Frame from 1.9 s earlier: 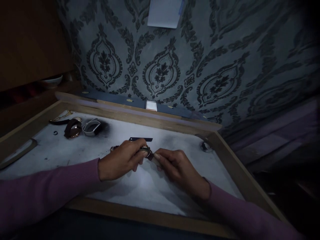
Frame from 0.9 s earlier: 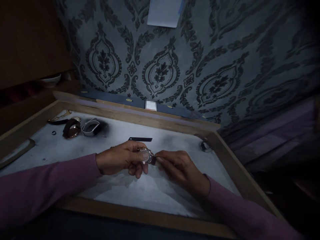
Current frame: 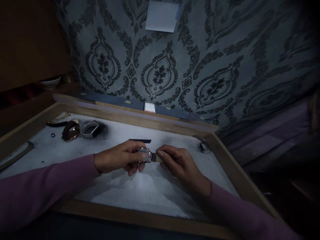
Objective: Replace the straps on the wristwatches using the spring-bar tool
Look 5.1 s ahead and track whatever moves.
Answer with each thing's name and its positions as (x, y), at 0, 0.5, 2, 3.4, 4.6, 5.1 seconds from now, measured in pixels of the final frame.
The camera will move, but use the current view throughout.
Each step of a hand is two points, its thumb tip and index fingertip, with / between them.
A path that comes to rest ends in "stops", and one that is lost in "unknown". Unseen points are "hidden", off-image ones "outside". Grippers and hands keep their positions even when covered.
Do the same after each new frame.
metal wristwatch with brown leather strap: (146, 155) (146, 153) (147, 147) (141, 155) (144, 166) (147, 164)
left hand: (154, 156)/(146, 161) (154, 154)/(146, 159) (147, 152)/(154, 145) (151, 148)/(149, 147) (148, 174)/(154, 161) (149, 167)/(146, 163)
right hand: (157, 151)/(156, 162) (159, 150)/(156, 160) (160, 143)/(159, 154) (152, 155)/(151, 166) (156, 155)/(149, 159) (154, 155)/(155, 165)

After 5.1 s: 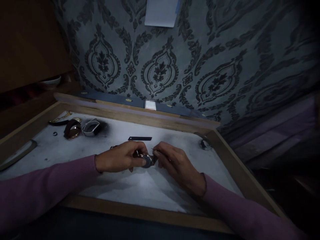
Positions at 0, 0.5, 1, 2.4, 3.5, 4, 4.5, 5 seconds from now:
metal wristwatch with brown leather strap: (147, 160) (148, 159) (145, 150) stops
left hand: (150, 163)/(146, 160) (154, 164)/(145, 168) (152, 149)/(143, 157) stops
right hand: (154, 151)/(155, 161) (154, 153)/(151, 161) (156, 151)/(145, 153) (157, 153)/(146, 156) (157, 153)/(147, 155) (157, 153)/(147, 158) (158, 153)/(146, 152) (158, 153)/(147, 151)

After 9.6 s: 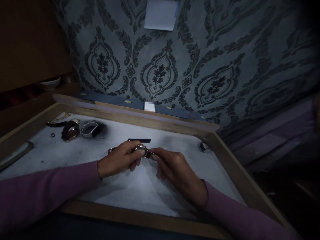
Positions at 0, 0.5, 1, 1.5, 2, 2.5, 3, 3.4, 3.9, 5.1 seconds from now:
metal wristwatch with brown leather strap: (142, 150) (142, 151) (142, 152) (141, 153) (142, 157) (141, 156) (141, 160) (142, 161) (143, 164) (144, 152)
left hand: (148, 150)/(141, 159) (150, 151)/(142, 159) (148, 151)/(142, 158) (148, 153)/(141, 161) (149, 157)/(141, 163) (149, 161)/(142, 164) (150, 166)/(141, 168) (153, 168)/(144, 169) (151, 168)/(149, 173) (150, 156)/(152, 152)
right hand: (154, 154)/(144, 155) (152, 155)/(143, 156) (154, 155)/(143, 158) (156, 157)/(151, 168) (157, 161)/(148, 166) (153, 158)/(149, 169) (158, 164)/(146, 167) (159, 163)/(146, 165) (159, 165)/(145, 167) (157, 153)/(153, 162)

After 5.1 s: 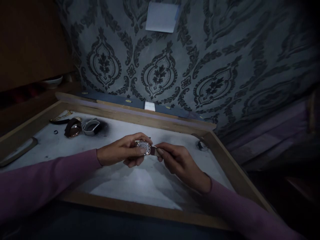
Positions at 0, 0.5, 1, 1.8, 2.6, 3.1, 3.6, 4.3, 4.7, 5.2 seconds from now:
metal wristwatch with brown leather strap: (145, 148) (147, 146) (143, 147) (146, 152) stops
left hand: (151, 151)/(152, 148) (149, 152)/(153, 142) (146, 150)/(139, 154) (151, 152)/(144, 159) (152, 149)/(145, 158) (152, 150)/(144, 158) (152, 151)/(144, 159) stops
right hand: (157, 149)/(153, 157) (158, 147)/(154, 153) (164, 148)/(155, 146) (159, 147)/(154, 154) (157, 152)/(153, 163) (158, 154)/(152, 163) (157, 154)/(152, 164) (153, 155)/(158, 170) (154, 155)/(157, 169) (154, 154)/(157, 167)

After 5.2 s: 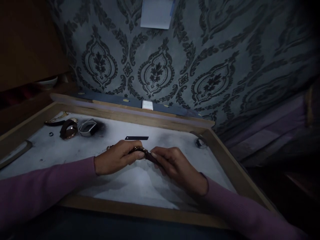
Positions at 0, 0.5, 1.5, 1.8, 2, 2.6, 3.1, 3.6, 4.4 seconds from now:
metal wristwatch with brown leather strap: (141, 153) (141, 155) (141, 154) (141, 154) (142, 155) (145, 162) (142, 154) (142, 152) (145, 159)
left hand: (145, 154)/(138, 160) (147, 154)/(139, 161) (147, 153)/(140, 160) (147, 153)/(140, 161) (147, 155)/(140, 163) (151, 159)/(142, 167) (147, 155)/(139, 163) (148, 155)/(141, 162) (149, 156)/(143, 164)
right hand: (150, 153)/(154, 167) (151, 154)/(153, 168) (151, 153)/(152, 166) (152, 153)/(152, 167) (151, 155)/(153, 167) (154, 159)/(153, 171) (151, 155)/(157, 167) (152, 153)/(153, 165) (155, 155)/(153, 168)

